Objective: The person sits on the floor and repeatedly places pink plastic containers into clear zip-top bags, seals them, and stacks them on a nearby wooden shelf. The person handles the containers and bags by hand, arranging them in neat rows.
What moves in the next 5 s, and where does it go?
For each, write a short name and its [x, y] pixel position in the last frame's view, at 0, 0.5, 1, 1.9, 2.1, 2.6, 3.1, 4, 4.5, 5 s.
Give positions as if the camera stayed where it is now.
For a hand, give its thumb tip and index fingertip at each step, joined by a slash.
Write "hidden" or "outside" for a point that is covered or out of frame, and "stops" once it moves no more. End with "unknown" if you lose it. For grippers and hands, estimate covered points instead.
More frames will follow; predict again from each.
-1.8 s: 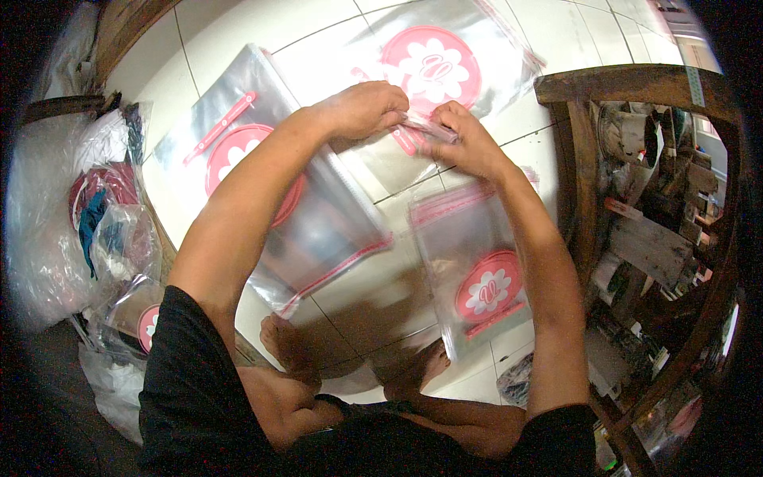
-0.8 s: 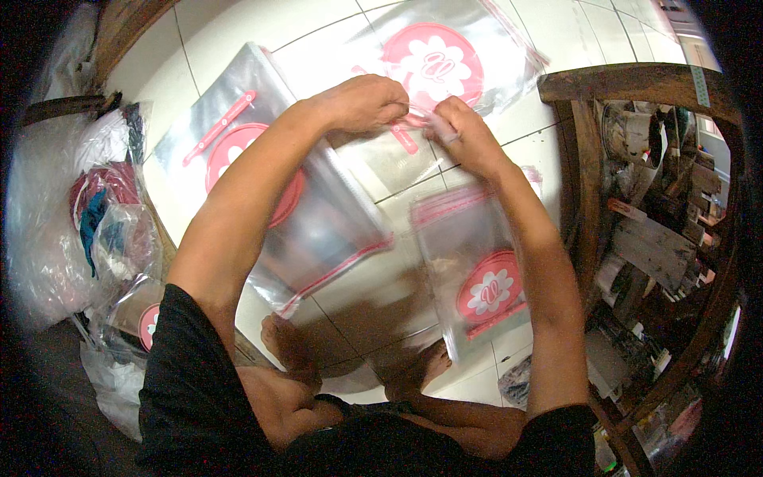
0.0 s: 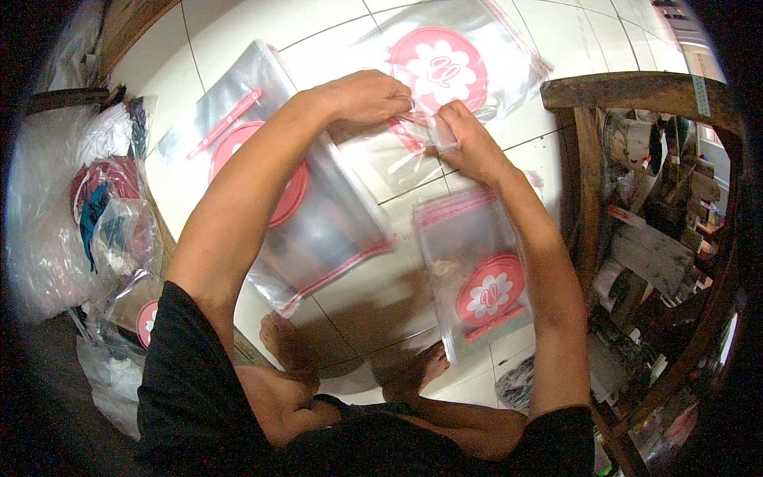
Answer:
clear plastic bags with pink flower logo: [438, 72] [437, 71] [438, 71] [437, 70] [439, 70] [440, 68] [435, 68] [514, 149] [575, 268] [594, 318]
left hand: [412, 107]/[400, 109] [396, 116]/[400, 107] [417, 102]/[406, 102] [401, 96]/[398, 98] [403, 97]/[399, 98] [397, 108]/[397, 98] [403, 113]/[407, 102] [435, 134]/[421, 97] [518, 235]/[520, 217] [527, 254]/[531, 233]
right hand: [430, 149]/[432, 116] [444, 122]/[439, 113] [431, 153]/[439, 119] [434, 162]/[437, 117] [434, 139]/[440, 110] [442, 119]/[441, 106] [459, 136]/[452, 121] [563, 135]/[566, 95] [606, 264]/[616, 228] [625, 268]/[623, 232]

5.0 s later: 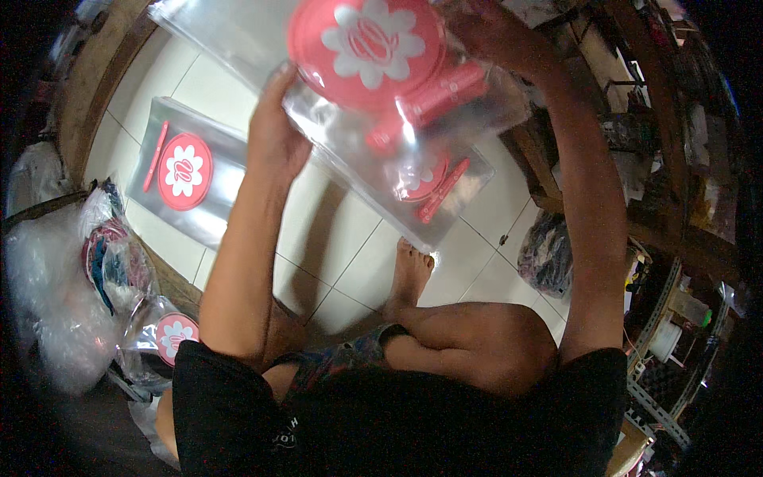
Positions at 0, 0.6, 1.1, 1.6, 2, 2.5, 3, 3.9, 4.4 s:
clear plastic bags with pink flower logo: [370, 45] [409, 143] [401, 144] [382, 140] stops
left hand: [294, 67]/[310, 60] [385, 169]/[389, 171] [361, 169]/[332, 160] unknown
right hand: [445, 20]/[436, 9] [449, 120]/[446, 103] [446, 120]/[451, 114] [383, 76]/[379, 58] [79, 49]/[79, 41] unknown

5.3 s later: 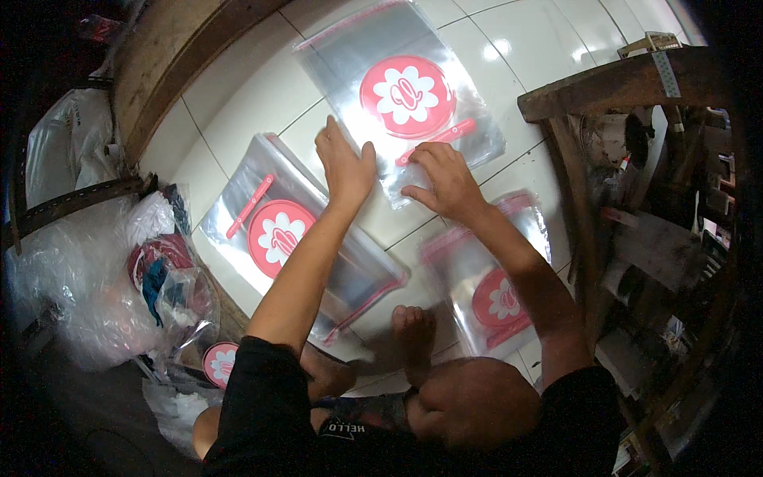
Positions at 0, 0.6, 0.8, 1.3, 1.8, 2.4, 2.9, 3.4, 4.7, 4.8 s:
left hand: [364, 142]/[325, 117] [381, 156]/[384, 149] [382, 153]/[379, 153] [378, 159]/[384, 154] [389, 157]/[387, 156] [386, 156]/[383, 154] [388, 156]/[384, 153] [389, 155]/[384, 154] [381, 158]/[386, 147] [380, 156]/[385, 145]
right hand: [411, 190]/[415, 159] [417, 167]/[417, 154] [420, 192]/[421, 163] [422, 168]/[424, 160] [422, 183]/[428, 156] [422, 180]/[426, 152] [423, 178]/[423, 155] [420, 177]/[424, 150] [473, 152]/[477, 144] [486, 150]/[485, 146]

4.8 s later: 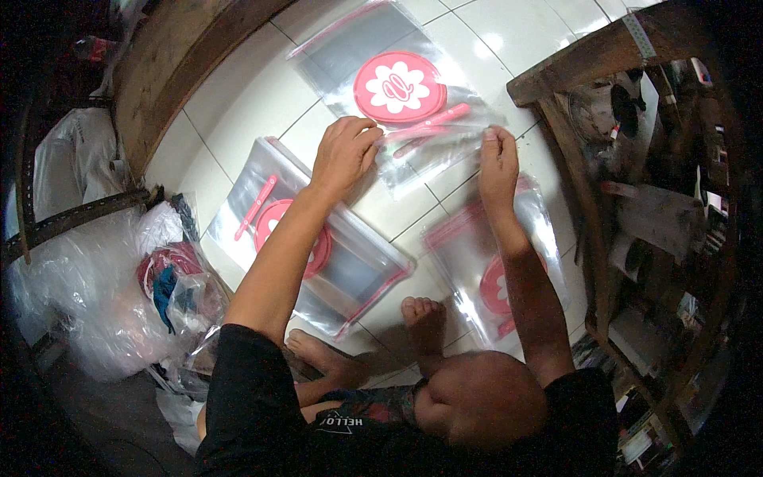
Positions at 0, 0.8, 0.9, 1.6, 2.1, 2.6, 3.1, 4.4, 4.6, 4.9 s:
stack of clear bags with pink flower logo: [489, 267] [489, 267] [489, 267] [489, 267] [489, 267] [508, 260] [508, 261] [566, 240] [571, 237] [556, 268]
clear plastic bag with pink flower logo: [398, 87] [416, 128] [433, 131] [514, 276] [512, 271] [515, 271] [515, 274] hidden hidden hidden
left hand: [375, 149]/[379, 138] [381, 212]/[364, 189] [377, 209]/[381, 200] [462, 261]/[462, 253] [454, 273]/[433, 264] [474, 274]/[448, 271] [473, 276]/[456, 276] [480, 271]/[488, 209] [482, 254]/[483, 225] [477, 282]/[487, 222]
right hand: [478, 134]/[478, 131] [483, 138]/[484, 128] [502, 148]/[504, 130] [547, 316]/[554, 310] [548, 307]/[566, 306] [538, 235]/[545, 215] [544, 242]/[548, 229] [567, 264]/[572, 246] [574, 268]/[579, 249] [544, 285]/[557, 271]

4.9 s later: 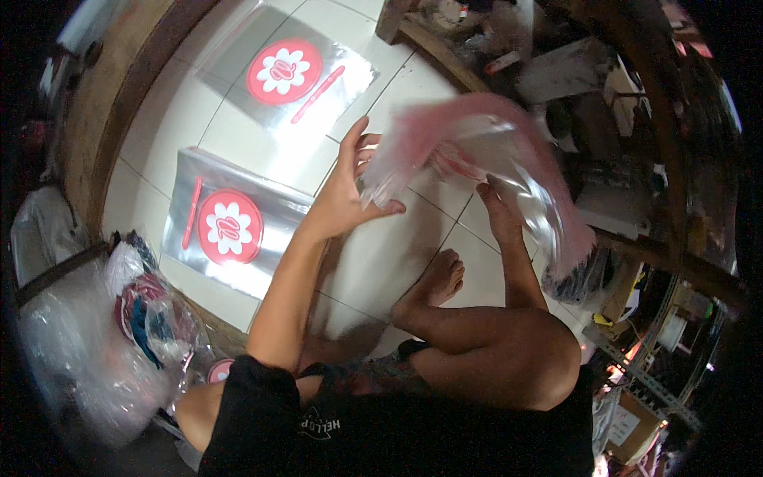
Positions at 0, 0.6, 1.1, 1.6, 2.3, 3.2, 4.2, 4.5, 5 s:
stack of clear bags with pink flower logo: [475, 161] [436, 205] [432, 206] [423, 210] [418, 214] [482, 167] [519, 226] [532, 243] [527, 237]
left hand: [391, 193]/[378, 136] [383, 200]/[384, 206] [389, 200]/[375, 205] [389, 198]/[385, 205] [409, 191]/[385, 195] [436, 199]/[368, 151] [439, 210]/[362, 155] [447, 208]/[366, 160] [442, 201]/[373, 153]
right hand: [476, 187]/[487, 174] [447, 171]/[447, 151] [439, 184]/[437, 152] [417, 197]/[430, 162] [408, 215]/[419, 192] [424, 212]/[423, 170] [488, 166]/[484, 26] [472, 168]/[482, 25] [473, 126]/outside

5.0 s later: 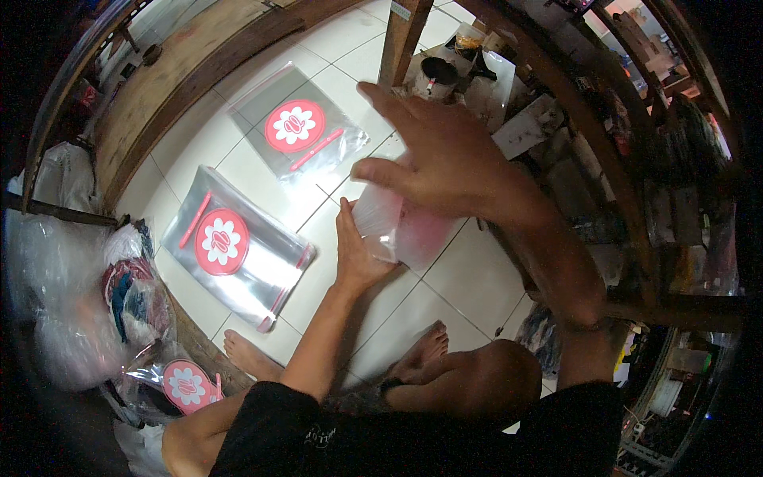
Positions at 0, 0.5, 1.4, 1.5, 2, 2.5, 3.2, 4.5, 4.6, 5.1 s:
stack of clear bags with pink flower logo: [408, 224] [417, 201] [429, 210] [416, 208] [427, 201] [410, 250] stops
left hand: [403, 249]/[343, 194] [409, 252]/[344, 199] [378, 264]/[347, 191] [371, 254]/[344, 190] [372, 209]/[370, 198] [375, 261]/[384, 262] [355, 268]/[364, 259] [362, 253]/[369, 250] [365, 254]/[374, 253] [373, 275]/[341, 265]
right hand: [375, 147]/[384, 58] [367, 129]/[396, 38] [442, 266]/[460, 211] [397, 283]/[417, 244] [431, 243]/[429, 242] [437, 224]/[440, 200] [435, 222]/[434, 202] [445, 198]/[430, 212] [442, 203]/[430, 211] [431, 219]/[436, 199]

